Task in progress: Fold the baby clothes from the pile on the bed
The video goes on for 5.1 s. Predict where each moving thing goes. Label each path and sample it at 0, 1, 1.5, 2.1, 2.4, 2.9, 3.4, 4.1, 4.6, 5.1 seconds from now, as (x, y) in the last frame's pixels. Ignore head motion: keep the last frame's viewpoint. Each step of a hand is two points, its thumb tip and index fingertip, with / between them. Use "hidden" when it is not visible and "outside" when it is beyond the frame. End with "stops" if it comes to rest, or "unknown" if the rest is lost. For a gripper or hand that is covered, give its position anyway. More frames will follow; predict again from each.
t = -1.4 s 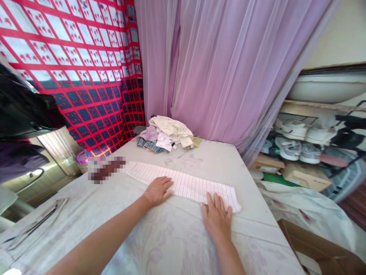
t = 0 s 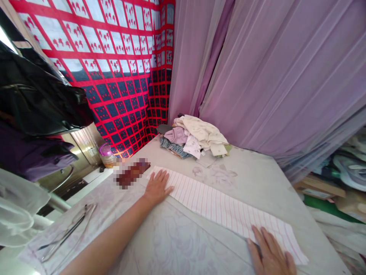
pink and white striped baby pants: (213, 205) (210, 201) (211, 202) (210, 202) (212, 203) (209, 201) stops
left hand: (175, 187)/(172, 175) (164, 183)/(168, 179) (157, 177)/(159, 174) (159, 176)/(158, 175) (158, 174)/(157, 176) (153, 172)/(153, 170) (158, 168)/(160, 166) (160, 168)/(162, 165) (170, 182)/(171, 174) (191, 208)/(193, 198)

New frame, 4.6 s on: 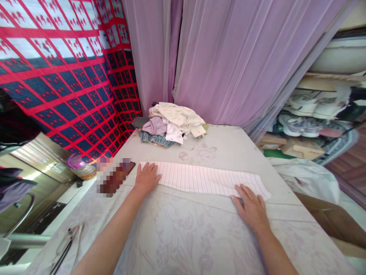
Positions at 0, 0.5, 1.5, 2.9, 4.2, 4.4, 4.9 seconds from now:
left hand: (160, 175)/(160, 167) (185, 191)/(184, 182) (187, 188)/(189, 188) (195, 201)/(200, 191) (221, 210)/(222, 191) stops
right hand: (235, 197)/(235, 188) (236, 197)/(236, 187) (208, 190)/(201, 187) (218, 196)/(217, 183) (264, 191)/(268, 196) (262, 193)/(267, 194) (252, 176)/(257, 181)

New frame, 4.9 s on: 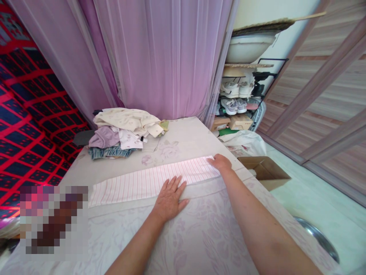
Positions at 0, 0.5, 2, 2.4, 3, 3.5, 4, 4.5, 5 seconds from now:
left hand: (188, 201)/(187, 183) (181, 189)/(179, 176) unknown
right hand: (208, 158)/(213, 161) (208, 155)/(212, 158) (198, 163)/(203, 156) (197, 162)/(199, 153) (173, 181)/(174, 171) (173, 181)/(174, 172) (157, 188)/(158, 177) stops

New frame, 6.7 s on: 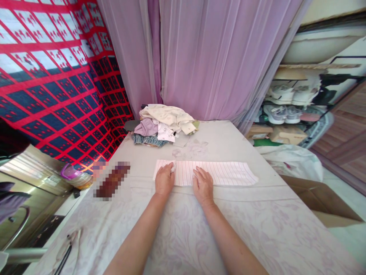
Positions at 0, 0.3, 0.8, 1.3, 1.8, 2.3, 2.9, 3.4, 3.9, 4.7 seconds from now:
pink and white striped baby pants: (197, 173) (200, 173) (202, 172) (203, 171) (201, 173) (200, 174) (205, 172) stops
left hand: (171, 173)/(174, 164) (179, 175)/(181, 166) (186, 173)/(190, 165) (185, 174)/(186, 162) (167, 178)/(158, 166) (157, 179)/(156, 171) (170, 179)/(170, 172) (169, 175)/(170, 166) (175, 168)/(174, 160) (166, 161)/(167, 161)
right hand: (195, 176)/(192, 170) (203, 175)/(199, 167) (200, 175)/(196, 170) (187, 161)/(185, 161) (169, 153)/(166, 144) (166, 155)/(163, 146) (192, 168)/(192, 160) (190, 169)/(190, 160) stops

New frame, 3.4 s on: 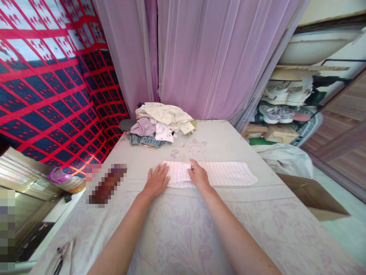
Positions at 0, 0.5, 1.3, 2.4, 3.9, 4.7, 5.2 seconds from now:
pink and white striped baby pants: (208, 173) (208, 173) (206, 173) (206, 173) (202, 172) (191, 172) (192, 171)
left hand: (168, 177)/(169, 168) (174, 169)/(174, 161) (165, 163)/(166, 163) (182, 177)/(181, 166) (217, 194)/(214, 179) (199, 172)/(198, 164) (197, 172)/(197, 163)
right hand: (190, 170)/(190, 160) (189, 169)/(189, 160) (189, 170)/(188, 160) (198, 166)/(195, 158) (246, 174)/(247, 174) (205, 177)/(202, 173) (205, 184)/(198, 177)

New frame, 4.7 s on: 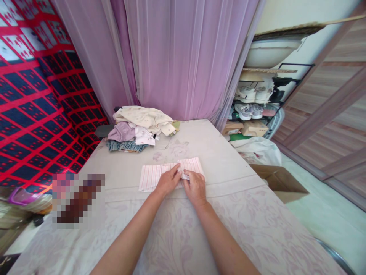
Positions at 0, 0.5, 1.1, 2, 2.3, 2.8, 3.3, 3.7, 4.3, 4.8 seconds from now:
left hand: (180, 173)/(180, 165) (178, 173)/(179, 164) (180, 173)/(177, 163) (197, 159)/(195, 151) (189, 166)/(189, 158) (181, 173)/(182, 165) (178, 174)/(179, 168) (157, 178)/(158, 170) (145, 176)/(148, 170) (143, 192)/(142, 189)
right hand: (186, 178)/(183, 174) (186, 184)/(179, 178) (203, 181)/(201, 172) (204, 178)/(204, 173) (208, 181)/(204, 171) (206, 182)/(199, 169) (185, 173)/(186, 164) (176, 173)/(176, 164) (176, 176)/(172, 172) (152, 167)/(150, 167)

